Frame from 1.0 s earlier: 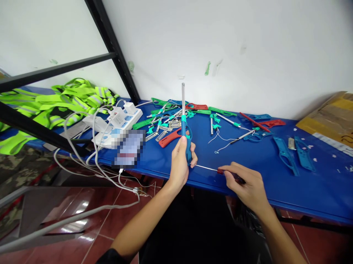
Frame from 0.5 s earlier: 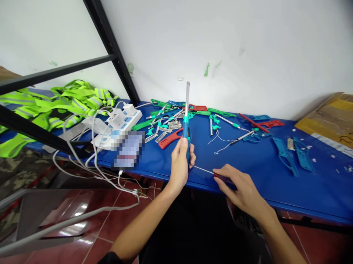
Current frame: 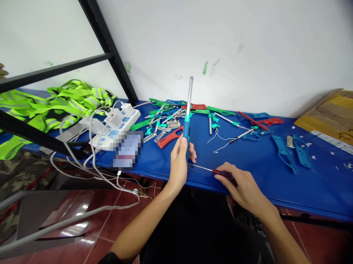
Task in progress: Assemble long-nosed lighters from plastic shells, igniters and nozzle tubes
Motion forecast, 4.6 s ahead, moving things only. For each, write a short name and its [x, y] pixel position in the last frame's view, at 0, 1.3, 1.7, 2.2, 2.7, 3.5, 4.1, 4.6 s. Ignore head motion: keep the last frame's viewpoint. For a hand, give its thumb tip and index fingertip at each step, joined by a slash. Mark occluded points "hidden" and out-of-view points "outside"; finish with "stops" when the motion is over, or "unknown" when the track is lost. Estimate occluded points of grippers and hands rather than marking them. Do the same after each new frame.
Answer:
assembled blue long-nosed lighter: [187, 123] [196, 124] [198, 124] [192, 124] [194, 123] [196, 124] [194, 122] [191, 123]
left hand: [186, 136]/[192, 147] [195, 137]/[198, 140] [195, 137]/[199, 139] [192, 137]/[195, 144] [191, 136]/[197, 139] [190, 137]/[197, 141] [188, 136]/[195, 141] [188, 136]/[192, 145]
right hand: [218, 175]/[216, 172] [215, 178]/[216, 176] [214, 179]/[217, 177] [215, 176]/[216, 171] [215, 179]/[217, 178] [212, 179]/[214, 174] [214, 175]/[216, 179] [212, 175]/[210, 174]

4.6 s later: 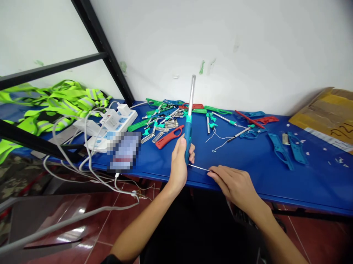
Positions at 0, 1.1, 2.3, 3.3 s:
assembled blue long-nosed lighter: [189, 122] [193, 124] [199, 123] [215, 147]
small red-handled screwdriver: [211, 171] [213, 174] [213, 173] [218, 152]
left hand: [186, 136]/[191, 145] [188, 137]/[194, 140] [192, 138]/[197, 136] [213, 157]/[217, 173]
right hand: [211, 175]/[209, 173] [210, 175]/[215, 173] [212, 170]/[213, 183] [216, 170]/[211, 160]

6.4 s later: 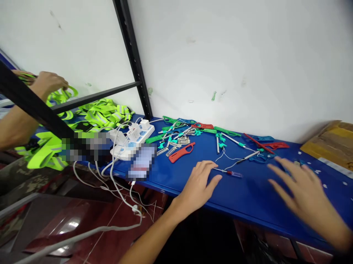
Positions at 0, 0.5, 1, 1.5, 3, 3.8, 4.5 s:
blue plastic lighter shell half: hidden hidden hidden [215, 163] [212, 182] [225, 187] [224, 186]
metal nozzle tube with green collar and wires: hidden hidden hidden hidden [167, 121] [204, 160] [200, 165]
left hand: [220, 176]/[220, 167] [178, 133]/[175, 128] [172, 126]/[171, 125] [201, 159]/[203, 158] [176, 117]/[173, 116] [210, 162]/[212, 159] [204, 168]/[205, 163]

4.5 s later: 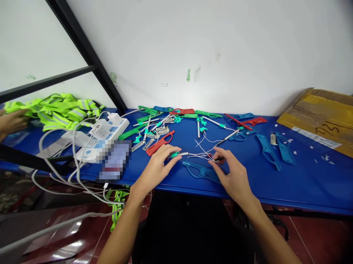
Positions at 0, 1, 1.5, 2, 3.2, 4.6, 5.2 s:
metal nozzle tube with green collar and wires: [175, 155] [177, 157] [175, 156] [176, 159] [177, 163] [178, 164] [176, 158]
left hand: [180, 157]/[182, 152] [185, 159]/[186, 154] [185, 158]/[188, 154] [185, 160]/[191, 148] [190, 167]/[193, 165] [193, 171]/[196, 169] [185, 160]/[193, 154]
right hand: [212, 160]/[211, 149] [210, 165]/[207, 164] [207, 170]/[202, 169] [207, 174]/[204, 177] [201, 174]/[195, 169] [202, 172]/[198, 170] [207, 162]/[209, 146]

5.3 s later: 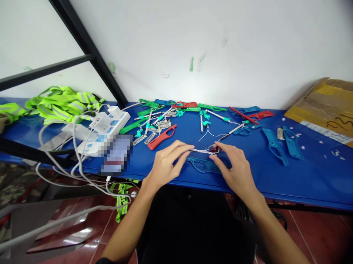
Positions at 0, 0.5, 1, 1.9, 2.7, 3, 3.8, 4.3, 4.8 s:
metal nozzle tube with green collar and wires: [179, 152] [179, 155] [178, 156] [174, 154] [177, 154] [173, 156] [171, 159] [167, 163] [167, 164]
left hand: [188, 154]/[195, 148] [193, 156]/[196, 154] [193, 155]/[194, 154] [189, 151]/[190, 151] [199, 160]/[200, 154] [204, 158]/[204, 158] stops
right hand: [212, 156]/[213, 142] [211, 159]/[213, 146] [212, 160]/[213, 148] [209, 161]/[206, 147] [210, 160]/[207, 153] [211, 161]/[203, 149] [210, 160]/[205, 154] [209, 161]/[206, 159] [210, 163]/[206, 162]

